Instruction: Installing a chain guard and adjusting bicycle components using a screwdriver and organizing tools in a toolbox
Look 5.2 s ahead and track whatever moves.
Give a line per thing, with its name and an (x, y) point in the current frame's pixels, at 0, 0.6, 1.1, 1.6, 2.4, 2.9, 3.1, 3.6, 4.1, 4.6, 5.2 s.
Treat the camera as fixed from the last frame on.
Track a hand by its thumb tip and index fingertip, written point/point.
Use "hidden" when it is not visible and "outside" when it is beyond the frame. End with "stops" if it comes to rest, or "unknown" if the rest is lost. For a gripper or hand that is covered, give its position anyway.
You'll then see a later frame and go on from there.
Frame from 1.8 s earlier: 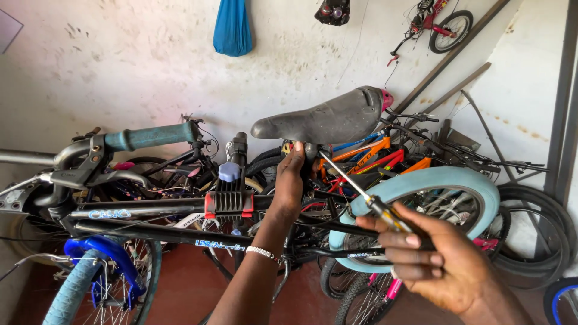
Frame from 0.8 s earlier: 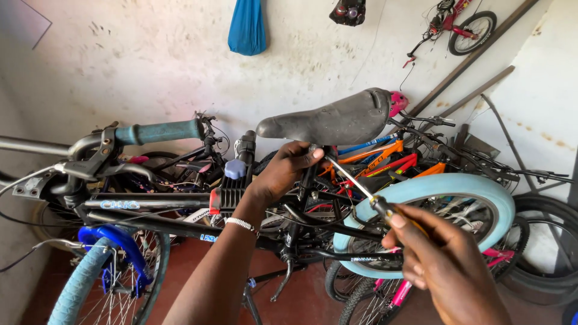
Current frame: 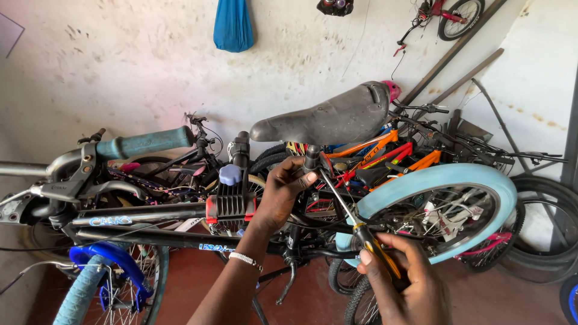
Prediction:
black and yellow screwdriver: (359, 227) (352, 242) (370, 253) (371, 224) (336, 217) (303, 212) (314, 203) (307, 202) (307, 199) (305, 194) (299, 195)
left hand: (316, 176)/(317, 165) (317, 177)/(319, 165) (321, 183)/(317, 162) (337, 166)/(330, 176) (334, 196)/(344, 216) (316, 181)/(310, 192) (326, 172)/(315, 171) (326, 180)/(314, 168) (330, 171)/(320, 157) (327, 171)/(318, 156) (324, 172)/(313, 158)
right hand: (366, 256)/(373, 238) (358, 266)/(354, 264) (365, 285)/(370, 267) (363, 241)/(363, 252) (371, 220)/(345, 231) (334, 161)/(319, 172) (326, 146)/(314, 163) (324, 158)/(314, 164) (323, 156)/(328, 134) (330, 143)/(321, 135) (331, 208)/(330, 199)

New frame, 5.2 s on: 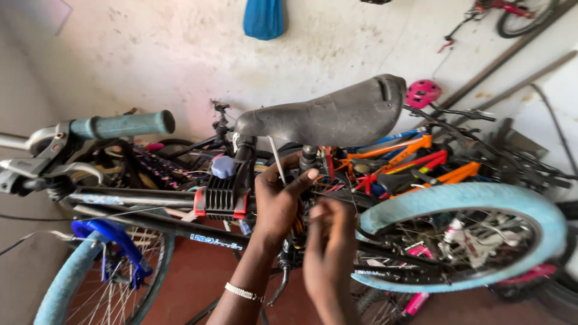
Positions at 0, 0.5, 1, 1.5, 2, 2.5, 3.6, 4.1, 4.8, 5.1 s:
black and yellow screwdriver: (286, 194) (307, 248) (337, 251) (344, 247) (340, 249) (343, 236) (334, 242) (338, 243) (344, 240) (350, 238)
left hand: (316, 172)/(308, 154) (310, 173)/(304, 157) (300, 171)/(300, 145) (305, 171)/(308, 156) (307, 172)/(306, 153) (306, 173)/(308, 157) (304, 175)/(306, 155) (304, 177)/(307, 160) (334, 174)/(330, 160) (335, 166)/(328, 162)
right hand: (319, 213)/(321, 202) (318, 286)/(299, 282) (335, 283)/(354, 261) (342, 275)/(358, 257) (336, 278)/(356, 258) (349, 259)/(353, 230) (325, 249)/(342, 276) (344, 236)/(324, 269) (337, 258)/(348, 275) (340, 253)/(357, 257)

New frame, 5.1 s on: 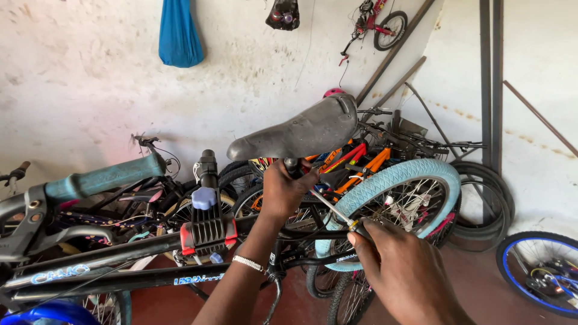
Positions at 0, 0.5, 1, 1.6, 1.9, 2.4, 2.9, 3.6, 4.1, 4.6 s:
black and yellow screwdriver: (353, 225) (348, 229) (336, 241) outside outside outside outside outside outside outside
left hand: (317, 172)/(310, 170) (318, 165)/(309, 173) (293, 191)/(293, 178) (270, 313)/(293, 315) outside outside outside outside outside outside
right hand: (352, 238)/(361, 238) (347, 223)/(344, 256) (346, 239)/(329, 265) outside outside outside outside outside outside outside

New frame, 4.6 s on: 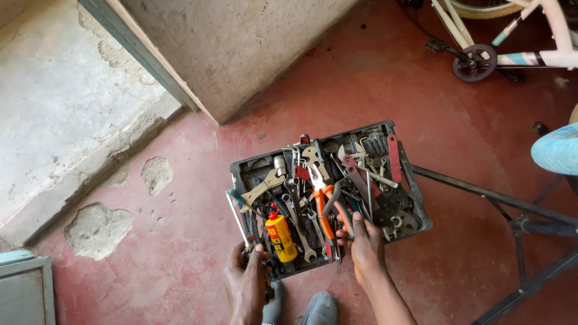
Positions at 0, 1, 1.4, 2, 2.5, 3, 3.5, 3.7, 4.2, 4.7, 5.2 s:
black and yellow screwdriver: (250, 247) (306, 231) (305, 242) (314, 239) (318, 233) (333, 223) (337, 210) (340, 210) (341, 210) (340, 213) (328, 227)
adjustable wrench: (346, 158) (346, 158) (346, 158) (346, 158) (346, 158) (354, 151) (355, 150) (356, 149) (357, 148) (380, 157) (380, 157)
red-handled cone wrench: (356, 176) (356, 176) (356, 176) (356, 176) (369, 169) (360, 175) (356, 177) (356, 177) (369, 165) (375, 172) (375, 172)
left hand: (258, 245)/(256, 237) (318, 230)/(314, 232) (315, 235)/(321, 244) (327, 224)/(330, 229) (330, 224)/(315, 220) (343, 216)/(343, 215) (354, 211)/(344, 195) (353, 216)/(346, 197) (353, 215)/(347, 195) (349, 222)/(342, 200) (343, 224)/(338, 209)
right hand: (357, 213)/(339, 216) (362, 202)/(382, 195) (374, 206)/(385, 175) (396, 199)/(421, 161) (375, 194)/(373, 185) (359, 195)/(380, 177) (365, 205)/(369, 186) (369, 207)/(372, 188) (388, 189)/(391, 182) (391, 201)/(400, 196) (390, 207)/(399, 193)

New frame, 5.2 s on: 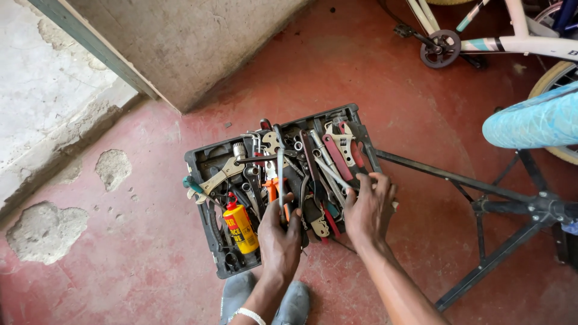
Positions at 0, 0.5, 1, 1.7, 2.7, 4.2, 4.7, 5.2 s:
black and yellow screwdriver: (282, 215) (273, 216) (253, 233) (203, 250) (207, 244) (264, 251) (232, 252) (239, 227)
orange-handled pliers: (274, 185) (274, 185) (274, 185) (262, 187) (264, 188) (293, 197) (321, 185) (246, 204)
flat multi-hole spanner: (271, 143) (271, 143) (271, 143) (271, 143) (271, 143) (294, 154) (332, 139) hidden
chain whip tool: (319, 225) (319, 225) (319, 225) (319, 225) (319, 225) (325, 254) (338, 244) (310, 240)
left hand: (297, 211)/(293, 196) (293, 219)/(278, 208) (264, 227)/(267, 227) (227, 237)/(207, 243) (225, 228)/(208, 229) (286, 255)/(271, 252) (245, 247)/(245, 246) (245, 219)/(243, 213)
right hand: (349, 192)/(358, 177) (333, 187)/(334, 192) (314, 204)/(316, 205) (255, 248)/(254, 241) (236, 236)/(248, 213) (293, 216)/(299, 206) (316, 209)/(320, 190) (264, 211)/(264, 207)

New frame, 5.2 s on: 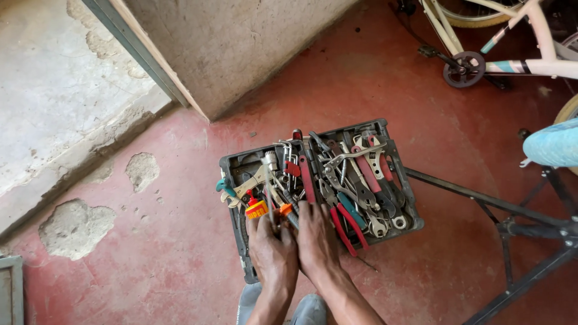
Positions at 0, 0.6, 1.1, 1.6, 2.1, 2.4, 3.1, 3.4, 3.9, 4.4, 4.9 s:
black and yellow screwdriver: (275, 231) (287, 241) (289, 254) (309, 224) (307, 224) (305, 226) (293, 229) (292, 230) (314, 226) (355, 224) hidden
red-handled cutting pliers: (338, 209) (339, 210) (388, 198) (323, 217) (318, 240) stops
bent metal wrench: (356, 153) (356, 153) (356, 153) (356, 153) (356, 153) (358, 169) (314, 191) (314, 191) hidden hidden hidden
chain whip tool: (346, 248) (314, 242) (314, 242) hidden hidden hidden hidden hidden hidden hidden hidden
teal-handled tool: (351, 209) (351, 209) (351, 209) (351, 209) (345, 205) (334, 219) (324, 217) stops
left hand: (282, 224)/(279, 219) (299, 235)/(302, 232) (303, 250)/(305, 250) (319, 223)/(318, 210) (317, 223)/(319, 214) (319, 218)/(319, 213) (307, 212)/(307, 227) (305, 215)/(304, 221) (320, 210)/(329, 236) (363, 266)/(367, 259) outside
right hand: (299, 218)/(298, 214) (334, 226)/(354, 203) (383, 203)/(379, 204) (327, 214)/(318, 208) (338, 212)/(353, 203) (338, 212)/(342, 215) (346, 216)/(355, 195) (343, 229)/(337, 207) (357, 254)/(354, 235) (369, 242)/(371, 234) outside

